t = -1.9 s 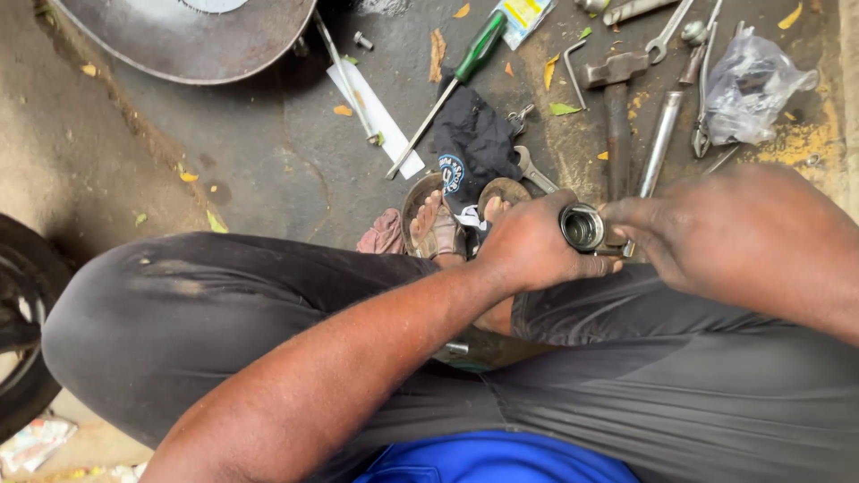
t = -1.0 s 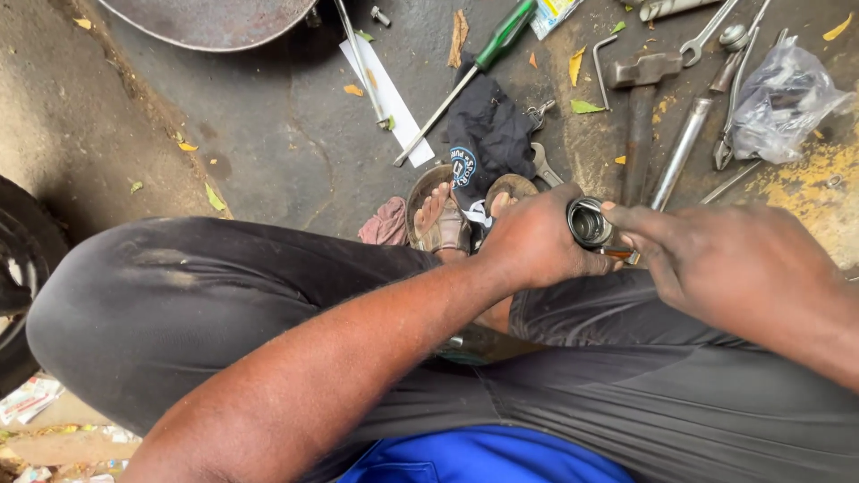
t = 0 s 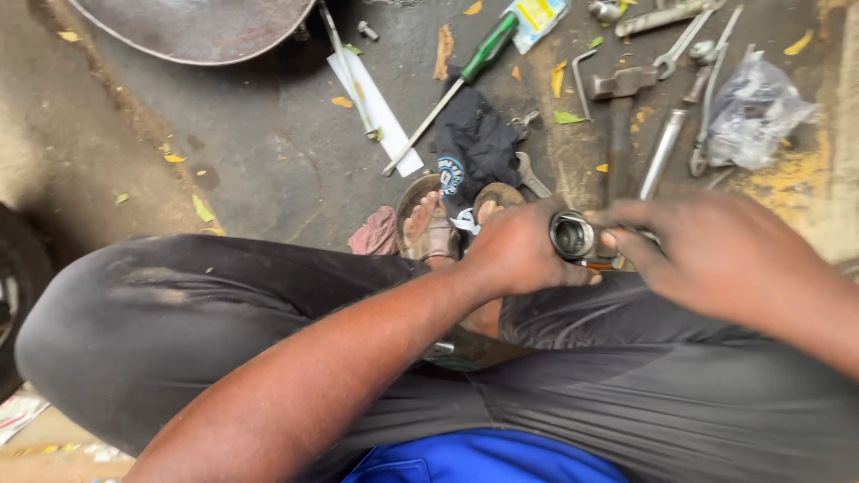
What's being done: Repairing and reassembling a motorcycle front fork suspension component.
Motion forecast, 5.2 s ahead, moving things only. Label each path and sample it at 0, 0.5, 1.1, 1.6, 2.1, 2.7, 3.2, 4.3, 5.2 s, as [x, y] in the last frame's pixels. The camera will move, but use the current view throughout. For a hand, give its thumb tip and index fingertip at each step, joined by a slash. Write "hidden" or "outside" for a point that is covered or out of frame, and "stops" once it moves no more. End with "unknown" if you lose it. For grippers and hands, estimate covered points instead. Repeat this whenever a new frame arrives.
black fork tube with orange reflector: [573, 237] [566, 234] [565, 234] [565, 234] [568, 231] [569, 230] [568, 225] [575, 224] [562, 215]
small thin screwdriver: [642, 235] [572, 223] [571, 220] [568, 220] [622, 215] [630, 219] [591, 211] [577, 204] [661, 182]
left hand: [591, 285]/[564, 224] [598, 282]/[565, 225] [599, 281]/[565, 224] [593, 283]/[565, 225] [585, 279]/[561, 220] [591, 278]/[566, 219] [593, 281]/[566, 221] [590, 277]/[564, 220] [599, 266]/[540, 188]
right hand: [615, 249]/[617, 225] [599, 270]/[590, 224] [599, 271]/[588, 223] [615, 270]/[591, 224] [602, 224]/[601, 206] [617, 238]/[624, 217] [613, 238]/[616, 216] [630, 233]/[601, 203] [661, 201]/[670, 174]

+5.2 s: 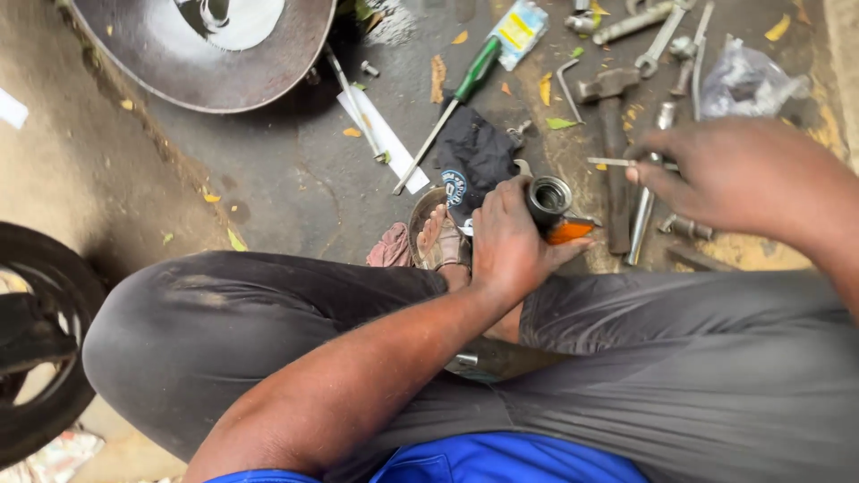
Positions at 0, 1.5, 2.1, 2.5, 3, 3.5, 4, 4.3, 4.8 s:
black fork tube with orange reflector: [549, 205] [571, 241] [516, 355] [525, 366] [535, 362] [533, 351] [535, 353] [539, 354] [543, 343]
small thin screwdriver: [635, 164] [631, 258] [578, 375] [560, 394] [562, 387] [560, 378] [559, 383] [560, 378] [561, 369]
left hand: [589, 249]/[526, 182] [550, 264]/[582, 214] [497, 375]/[546, 345] [497, 370]/[536, 359] [507, 380]/[556, 349] [516, 387]/[540, 337] [517, 376]/[534, 334] [521, 377]/[535, 335] [525, 370]/[536, 330]
right hand: [636, 180]/[644, 156] [624, 272]/[634, 250] [592, 395]/[592, 370] [571, 414]/[571, 392] [585, 406]/[585, 398] [589, 418]/[577, 403] [597, 421]/[578, 389] [592, 410]/[585, 402] [588, 409]/[575, 375]

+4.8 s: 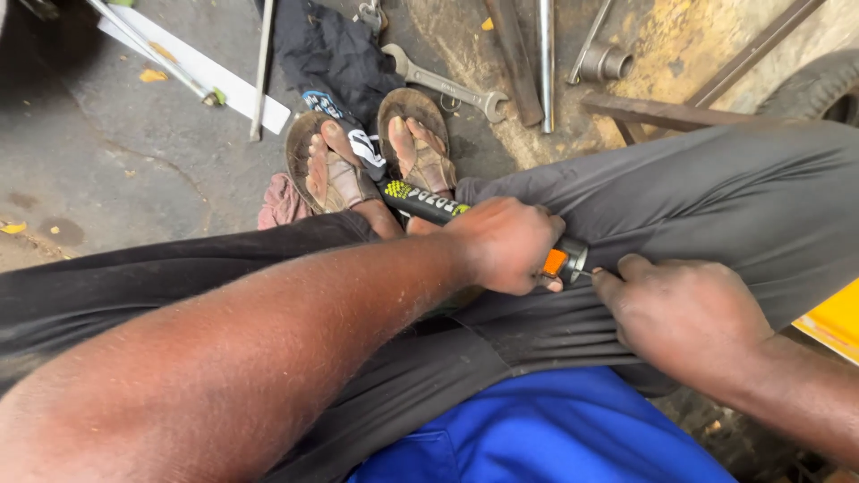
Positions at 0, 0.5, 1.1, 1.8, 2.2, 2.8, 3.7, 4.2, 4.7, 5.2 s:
black fork tube with orange reflector: [557, 256] [558, 255] [559, 248] [555, 273] [560, 270] [564, 274] [566, 255] [565, 255] [561, 255] [554, 216]
small thin screwdriver: [587, 274] [591, 274] [593, 268] [602, 286] [599, 287] [594, 291] [606, 275] [606, 263] [597, 265] [599, 232]
left hand: [551, 293]/[543, 246] [558, 291]/[542, 245] [561, 287]/[544, 236] [531, 293]/[560, 251] [536, 297]/[555, 260] [541, 296]/[546, 265] [550, 282]/[556, 234] [543, 282]/[559, 225] [538, 289]/[554, 232] [543, 251]/[554, 189]
right hand: [631, 302]/[602, 273] [622, 294]/[606, 278] [613, 287]/[615, 283] [638, 305]/[620, 281] [648, 310]/[622, 284] [638, 314]/[620, 295] [644, 292]/[628, 276] [647, 286]/[622, 266] [633, 288]/[614, 265] [632, 246]/[616, 234]

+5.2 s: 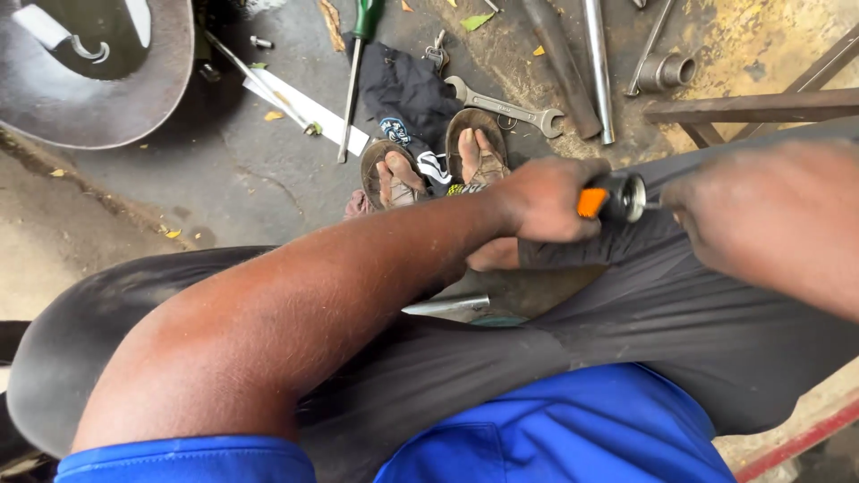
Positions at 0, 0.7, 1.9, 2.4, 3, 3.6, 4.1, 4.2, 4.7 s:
black fork tube with orange reflector: [604, 197] [596, 236] [598, 287] [601, 278] [593, 282] [594, 280] [593, 284] [598, 281] [591, 263]
small thin screwdriver: [651, 205] [659, 253] [633, 315] [623, 321] [626, 333] [630, 328] [629, 335] [630, 330] [627, 305]
left hand: [593, 232]/[604, 172] [559, 239]/[593, 220] [578, 312]/[611, 272] [606, 304]/[606, 261] [608, 308]/[563, 269] [610, 298]/[563, 262] [615, 296]/[571, 259] [617, 294]/[571, 257] [609, 279]/[565, 247]
right hand: [688, 216]/[671, 207] [685, 265]/[687, 253] [657, 327]/[651, 321] [658, 341]/[639, 329] [649, 340]/[643, 329] [642, 342]/[647, 333] [638, 355]/[634, 339] [647, 344]/[644, 331] [642, 310]/[638, 308]

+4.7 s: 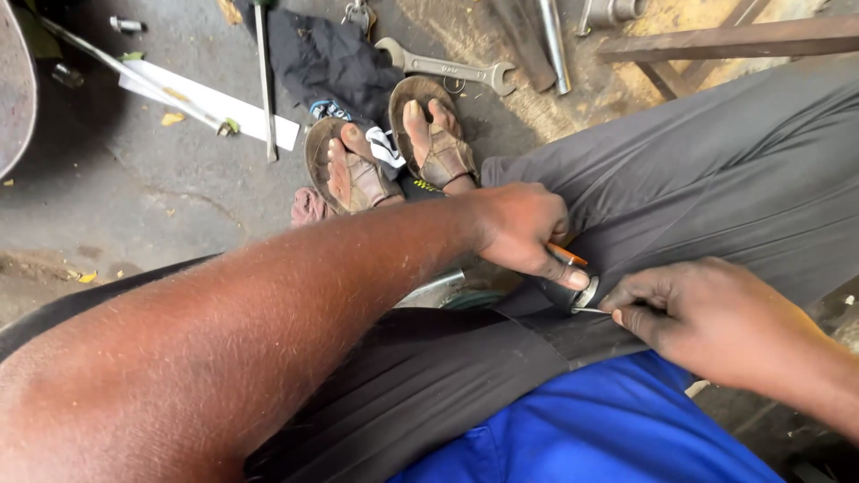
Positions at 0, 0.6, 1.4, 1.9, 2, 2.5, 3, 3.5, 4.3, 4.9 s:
black fork tube with orange reflector: [561, 275] [568, 265] [566, 290] [569, 299] [568, 300] [582, 314] [536, 265] [596, 286] [559, 285] [557, 282]
small thin screwdriver: [603, 313] [633, 331] [618, 336] [625, 339] [612, 341] [618, 343] [620, 331] [629, 306] [622, 318] [624, 322]
left hand: [582, 294]/[533, 258] [584, 277]/[542, 244] [531, 308]/[581, 275] [539, 318]/[573, 283] [541, 316]/[570, 284] [539, 337]/[583, 304] [547, 306]/[542, 307] [572, 312]/[570, 299] [572, 312]/[558, 306] [568, 307]/[559, 304]
right hand: [618, 318]/[614, 312] [606, 322]/[614, 314] [657, 363]/[630, 340] [646, 353]/[629, 346] [642, 359]/[625, 352] [634, 361]/[613, 347] [630, 346]/[615, 326] [654, 327]/[638, 308] [652, 340]/[636, 326] [662, 349]/[640, 325]

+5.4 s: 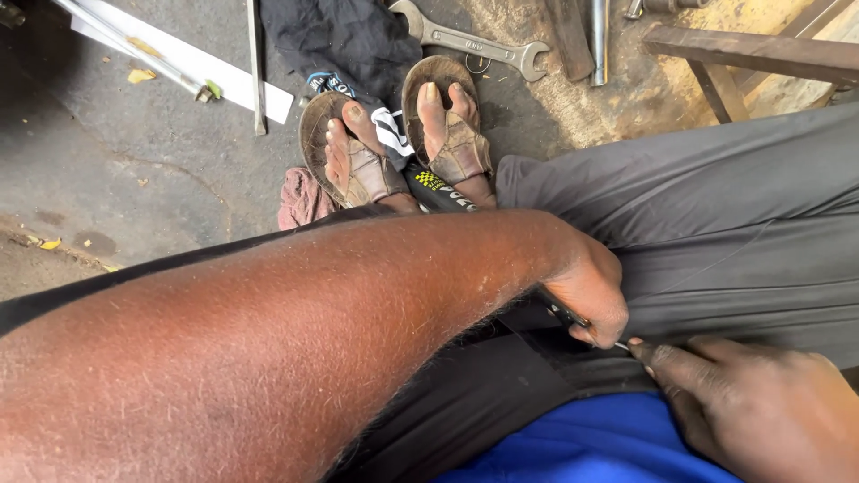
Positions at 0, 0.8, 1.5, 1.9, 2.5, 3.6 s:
black fork tube with orange reflector: [560, 313] [565, 307] [561, 299] [538, 271] [529, 216] [490, 177]
small thin screwdriver: [624, 347] [638, 340] [626, 338] [649, 333] [657, 256] [598, 168]
left hand: [566, 333]/[563, 327] [579, 336]/[573, 331] [568, 328]/[565, 323] [560, 316]/[554, 307] [515, 218]/[544, 204] [500, 155]/[486, 142]
right hand: [655, 376]/[640, 349] [653, 357]/[645, 348] [650, 360]/[653, 345] [654, 355]/[646, 343] [654, 280]/[643, 233] [565, 223]/[593, 150]

